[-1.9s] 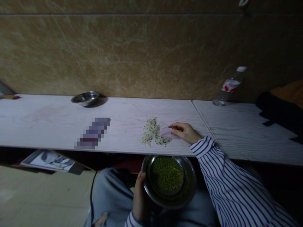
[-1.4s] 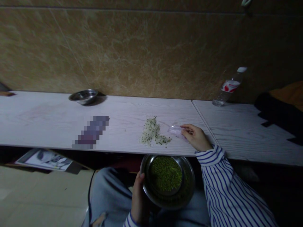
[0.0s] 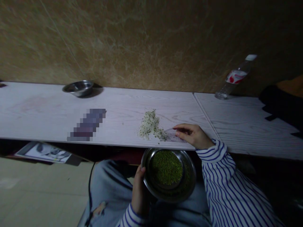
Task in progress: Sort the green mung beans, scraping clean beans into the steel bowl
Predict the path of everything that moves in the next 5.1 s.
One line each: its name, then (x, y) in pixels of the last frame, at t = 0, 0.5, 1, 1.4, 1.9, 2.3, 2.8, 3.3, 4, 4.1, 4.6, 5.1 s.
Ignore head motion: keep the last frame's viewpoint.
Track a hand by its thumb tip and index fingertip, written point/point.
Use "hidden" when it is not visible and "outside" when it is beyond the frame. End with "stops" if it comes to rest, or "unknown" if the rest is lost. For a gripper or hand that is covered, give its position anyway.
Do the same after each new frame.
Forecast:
steel bowl of mung beans: (169, 174) (167, 174) (167, 173) (166, 173) (163, 174) (161, 174) (163, 174) stops
clear plastic scraper: (173, 134) (174, 134) (172, 135) (172, 134) (170, 140) (181, 140) (183, 136) (173, 129) (173, 131) (173, 132) (179, 138) (178, 138)
left hand: (144, 164)/(150, 159) (143, 164)/(148, 159) (142, 164)/(147, 160) (141, 164)/(146, 158) (140, 167)/(143, 159) (140, 170)/(143, 160) stops
right hand: (175, 134)/(171, 131) (176, 132)/(172, 129) (174, 135)/(170, 131) (176, 135)/(172, 130) (176, 140)/(172, 135) (188, 141)/(184, 136) (189, 136)/(185, 131) (178, 128)/(173, 125) (178, 129)/(173, 126) (178, 130)/(174, 127) (185, 135)/(181, 132) (184, 136)/(180, 133)

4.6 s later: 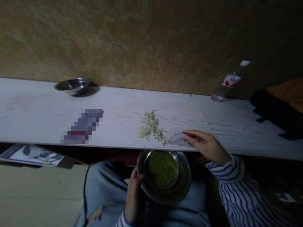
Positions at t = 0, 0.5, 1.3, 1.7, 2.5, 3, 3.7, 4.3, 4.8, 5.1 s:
clear plastic scraper: (178, 139) (177, 140) (175, 142) (170, 137) (175, 137) (181, 139) (177, 137) (175, 138) (173, 141) (174, 138)
right hand: (185, 137)/(180, 134) (183, 138)/(179, 134) (183, 141)/(178, 137) (175, 136)/(170, 132) (181, 136)/(177, 132) (188, 139)/(184, 135) (184, 137)/(180, 133) (182, 138)/(177, 133) stops

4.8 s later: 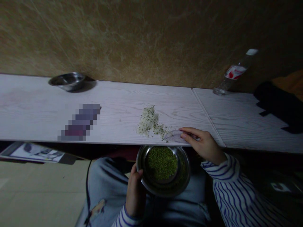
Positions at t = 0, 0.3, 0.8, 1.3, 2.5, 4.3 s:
clear plastic scraper: (174, 136) (175, 133) (176, 132) (176, 132) (164, 142) (153, 138)
right hand: (182, 134)/(177, 130) (182, 133)/(177, 129) (183, 131)/(178, 126) (182, 131)/(178, 127) (175, 144)/(168, 141) (162, 138)/(156, 134)

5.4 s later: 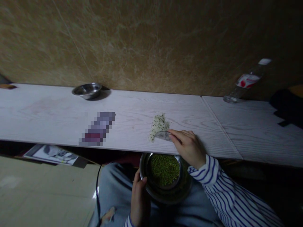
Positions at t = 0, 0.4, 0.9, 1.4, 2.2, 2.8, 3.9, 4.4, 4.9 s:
clear plastic scraper: (163, 135) (170, 128) (178, 127) (174, 136) (181, 138) (186, 142) (184, 148) (184, 146) (181, 147)
right hand: (171, 135)/(166, 132) (177, 128)/(172, 125) (184, 127)/(180, 124) (182, 135)/(176, 132) (191, 138)/(185, 135) (194, 142)/(189, 139) (194, 147)/(188, 144) (194, 145)/(188, 142) (192, 147)/(186, 143)

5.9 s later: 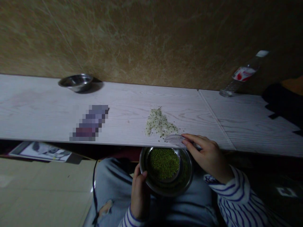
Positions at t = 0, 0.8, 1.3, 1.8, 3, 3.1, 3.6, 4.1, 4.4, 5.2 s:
right hand: (186, 140)/(179, 137) (181, 139)/(176, 134) (185, 135)/(180, 131) (183, 136)/(178, 132) (181, 136)/(176, 132) (181, 137)/(175, 133) (180, 137)/(174, 133) (182, 136)/(177, 131) (182, 135)/(177, 130) (180, 136)/(175, 132)

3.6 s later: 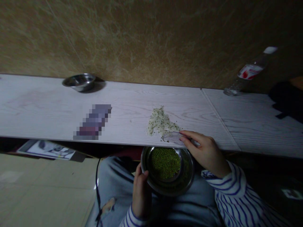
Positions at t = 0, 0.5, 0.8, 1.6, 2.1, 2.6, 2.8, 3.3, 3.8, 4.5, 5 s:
clear plastic scraper: (172, 137) (176, 136) (176, 134) (173, 136) (171, 136) (175, 129) (176, 133) (168, 134) (168, 142) (196, 137) (193, 137)
right hand: (182, 137)/(176, 133) (185, 136)/(179, 131) (185, 135)/(179, 130) (183, 136)/(177, 131) (180, 136)/(175, 132) (183, 130)/(178, 125) (185, 134)/(179, 130) (177, 134)/(171, 130) (177, 142)/(171, 137) (205, 137)/(201, 133) (199, 132)/(194, 134)

